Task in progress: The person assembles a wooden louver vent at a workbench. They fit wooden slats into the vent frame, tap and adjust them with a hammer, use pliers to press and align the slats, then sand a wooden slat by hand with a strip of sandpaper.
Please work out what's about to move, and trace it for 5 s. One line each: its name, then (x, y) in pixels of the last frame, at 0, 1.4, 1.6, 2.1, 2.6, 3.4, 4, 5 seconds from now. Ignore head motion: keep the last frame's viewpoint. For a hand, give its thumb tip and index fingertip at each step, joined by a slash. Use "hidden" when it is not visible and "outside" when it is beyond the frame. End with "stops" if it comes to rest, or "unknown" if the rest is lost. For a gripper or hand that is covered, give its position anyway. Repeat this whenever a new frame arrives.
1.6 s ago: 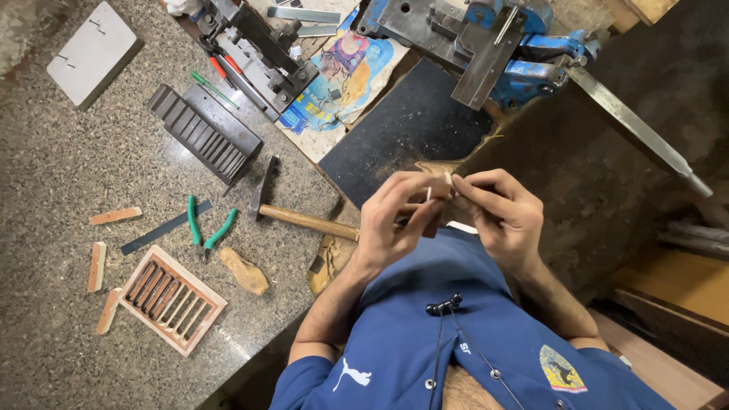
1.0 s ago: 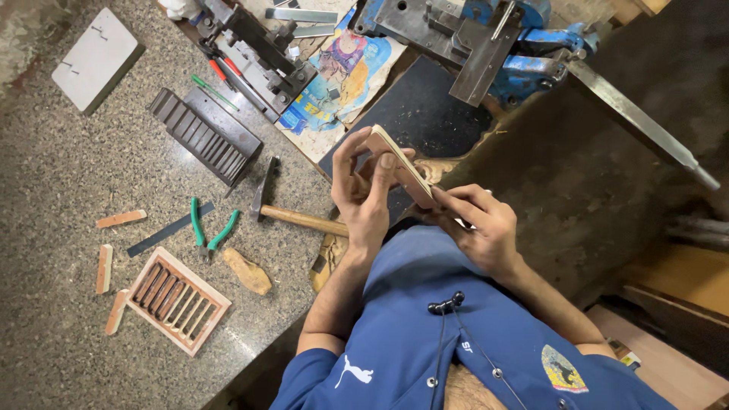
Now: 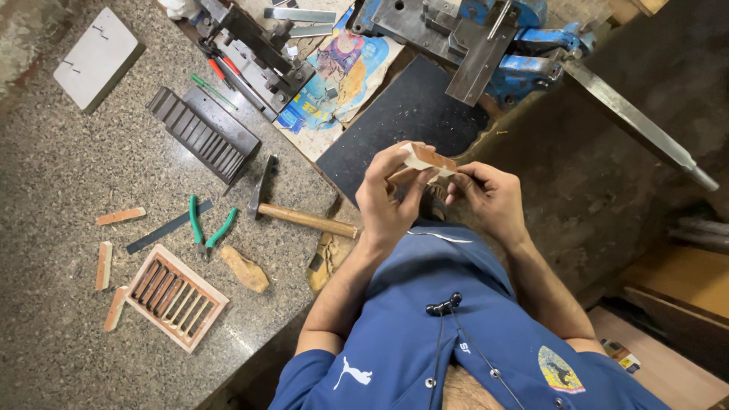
long rounded wooden slat: (433, 161) (441, 170) (443, 170) (446, 178) (450, 180) (451, 189) (455, 195) (481, 178)
long white flexible strip: (435, 236) (462, 207) (465, 206) (428, 216) (424, 229) (428, 229) (407, 226) (406, 163)
left hand: (427, 170)/(401, 148) (438, 181)/(423, 150) (440, 190)/(426, 155) (431, 183)/(423, 160) (429, 181)/(430, 165) (430, 182)/(430, 172) (430, 187)/(437, 185) (456, 160)/(476, 164)
right hand: (454, 175)/(449, 175) (451, 180)/(447, 164) (455, 176)/(447, 158) (451, 184)/(446, 164) (450, 194)/(453, 172) (451, 203)/(455, 178) (454, 210)/(461, 180) (489, 194)/(499, 164)

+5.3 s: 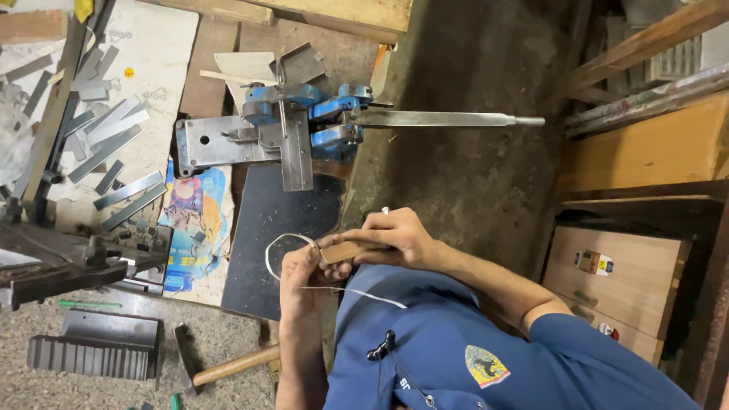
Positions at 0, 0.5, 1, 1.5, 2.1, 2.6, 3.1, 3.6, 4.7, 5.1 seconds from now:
long rounded wooden slat: (349, 249) (194, 274) (256, 354) outside outside outside (250, 388) (260, 382) outside outside
long white flexible strip: (275, 274) (192, 333) (102, 396) outside outside outside (159, 374) (168, 391) outside outside
left hand: (309, 250)/(333, 240) (158, 330)/(157, 313) (223, 400)/(228, 383) outside outside outside (236, 408)/(242, 381) (252, 403)/(254, 374) outside outside
right hand: (358, 261)/(346, 234) (335, 235)/(324, 186) (289, 326)/(260, 306) (294, 392)/(280, 392) outside outside (262, 373)/(230, 387) (264, 366)/(238, 387) (165, 381)/(164, 377) (42, 350)/(41, 349)

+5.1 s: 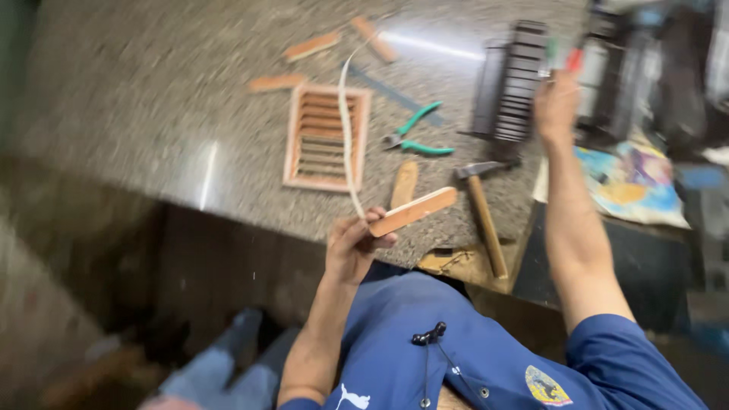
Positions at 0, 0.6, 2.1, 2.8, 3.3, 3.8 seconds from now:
long rounded wooden slat: (413, 212) (419, 209) (482, 240) (686, 381) outside (724, 385)
long white flexible strip: (345, 125) (296, 159) (448, 160) (617, 299) (658, 321) (629, 290)
green ballpoint pen: (550, 59) hidden (558, 315) outside outside outside
green pen cap: (551, 47) (549, 45) (579, 268) (591, 278) stops
left hand: (360, 225)/(374, 219) (359, 237)/(374, 229) (439, 236)/(457, 232) (607, 382)/(632, 379) outside (625, 390)/(650, 396)
right hand: (549, 62)/(549, 61) (557, 38)/(557, 29) (579, 291)/(590, 279) outside outside outside

